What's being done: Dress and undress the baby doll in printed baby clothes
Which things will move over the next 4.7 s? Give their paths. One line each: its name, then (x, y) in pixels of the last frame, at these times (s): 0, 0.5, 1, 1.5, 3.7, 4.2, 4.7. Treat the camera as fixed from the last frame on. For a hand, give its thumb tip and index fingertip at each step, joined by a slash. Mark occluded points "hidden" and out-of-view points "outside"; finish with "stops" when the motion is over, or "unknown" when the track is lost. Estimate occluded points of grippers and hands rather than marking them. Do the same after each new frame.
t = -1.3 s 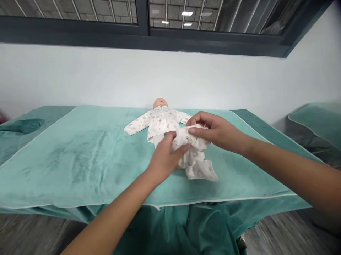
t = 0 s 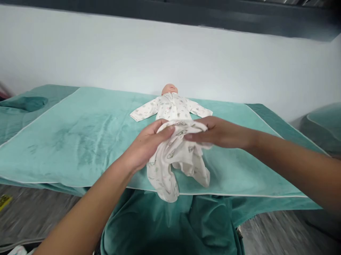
white printed baby pants: (176, 152) (179, 163) (175, 160) (178, 169) (180, 154) (183, 148) (179, 143)
baby doll: (173, 115) (173, 115) (173, 115) (173, 115) (173, 115) (180, 117) hidden
left hand: (177, 131)/(177, 131) (173, 133)/(175, 142) (172, 140)/(177, 132) (174, 139)/(175, 135) (198, 134)/(195, 130) (189, 122)/(189, 122) (178, 117)/(183, 115)
right hand: (184, 140)/(184, 144) (182, 142)/(178, 150) (184, 144)/(176, 146) (188, 156)/(175, 156) (195, 137)/(188, 133) (196, 135)/(193, 130) unknown

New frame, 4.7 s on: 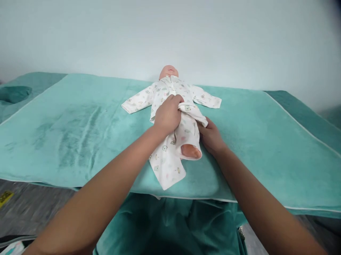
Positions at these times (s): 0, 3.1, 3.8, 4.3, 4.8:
white printed baby pants: (178, 142) (172, 159) (169, 152) (168, 154) (169, 157)
left hand: (177, 109)/(184, 107) (157, 163)/(159, 163) (150, 139)/(151, 141) (156, 163)/(153, 148) (155, 166)/(153, 150)

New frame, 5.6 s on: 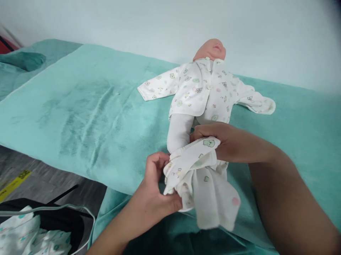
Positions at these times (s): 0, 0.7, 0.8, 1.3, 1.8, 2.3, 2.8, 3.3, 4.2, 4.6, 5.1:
white printed baby pants: (200, 177) (203, 187) (201, 189) (188, 170) (189, 171) (183, 160) (189, 157) (188, 151) (187, 150) (190, 152) (190, 152)
white printed baby shirt: (205, 90) (205, 90) (205, 90) (205, 90) (205, 90) (205, 90) (205, 90) (205, 90) (205, 90) (205, 90) (208, 78)
left hand: (183, 198)/(168, 163) (182, 179)/(171, 182) (180, 172)/(166, 175) (167, 146)/(163, 147) (173, 148)/(174, 144) (172, 113)/(169, 108) (179, 125)/(172, 120) (174, 142)/(175, 119) (171, 122)/(170, 119) (173, 94)/(172, 79) (173, 82)/(170, 86)
right hand: (193, 152)/(201, 153) (210, 182)/(204, 179) (211, 185)/(206, 182) (197, 163)/(194, 155) (201, 130)/(199, 124) (186, 150)/(181, 120) (193, 130)/(192, 122) (202, 121)/(201, 119) (194, 133)/(195, 131) (216, 115)/(214, 101) (253, 97)/(252, 105)

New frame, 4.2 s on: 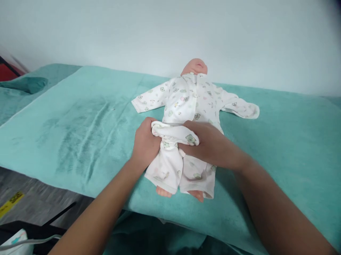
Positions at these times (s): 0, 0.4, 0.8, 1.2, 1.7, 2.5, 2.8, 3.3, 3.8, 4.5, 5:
white printed baby pants: (180, 159) (182, 161) (182, 161) (182, 161) (180, 168) (185, 146) (185, 147) (185, 147) (191, 148) (190, 147) (192, 143)
white printed baby shirt: (193, 100) (193, 100) (193, 90) (152, 89) stops
baby doll: (189, 123) (189, 123) (189, 123) (189, 123) (189, 123) (189, 123) (189, 123) (189, 123) (190, 115) stops
left hand: (162, 133)/(161, 131) (159, 110)/(158, 97) (160, 99)/(157, 103) (156, 130)/(158, 130) (161, 142)/(161, 147) (176, 90)/(172, 92) (172, 93)/(167, 100) (175, 98)/(168, 105) (169, 91)/(164, 100) (181, 88)/(171, 90) (172, 94)/(172, 95)
right hand: (184, 144)/(184, 141) (198, 126)/(196, 114) (232, 107)/(233, 113) (222, 130)/(222, 132) (204, 157)/(206, 154) (209, 90)/(211, 96) (210, 105)/(210, 110) (208, 110)/(211, 108) (206, 102)/(216, 100) (204, 83)/(211, 86) (209, 84)/(211, 89)

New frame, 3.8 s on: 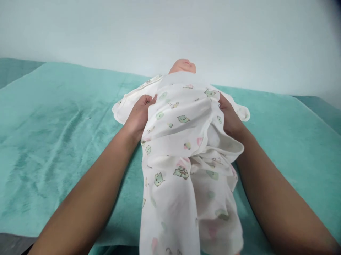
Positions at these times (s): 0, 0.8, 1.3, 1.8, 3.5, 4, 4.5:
white printed baby pants: (186, 159) (186, 158) (187, 152) (191, 152) (185, 153) (192, 150) (183, 146)
left hand: (159, 97)/(153, 107) (171, 93)/(161, 96) (162, 100)/(162, 101) unknown
right hand: (201, 109)/(211, 107) (196, 87)/(205, 91) (201, 89)/(204, 93) (202, 110)/(204, 110) (198, 114)/(197, 112) (198, 106)/(196, 108) (199, 107)/(194, 109)

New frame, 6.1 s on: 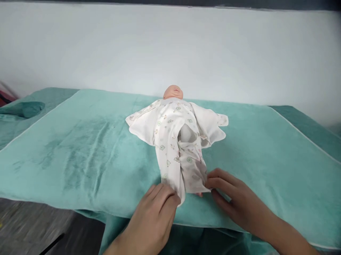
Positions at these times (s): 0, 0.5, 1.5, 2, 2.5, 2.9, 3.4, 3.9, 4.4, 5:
white printed baby pants: (178, 150) (179, 153) (179, 176) stops
white printed baby shirt: (176, 120) (176, 120) (175, 126) (175, 119) (175, 128) stops
left hand: (175, 206)/(182, 205) (185, 216)/(187, 217) (135, 133)/(132, 132) (172, 133)/(171, 137) (171, 103)/(168, 101) (173, 96)/(171, 100) (171, 98)/(173, 99) (173, 100)/(175, 101) (174, 99)/(175, 101) (173, 103)/(174, 102)
right hand: (212, 194)/(203, 194) (207, 220)/(197, 224) (218, 135)/(222, 137) (194, 145)/(191, 141) (177, 104)/(181, 107) (179, 100)/(179, 104) (179, 99)/(177, 101) (176, 101)/(178, 99) (176, 104)/(176, 100) (176, 103)/(177, 102)

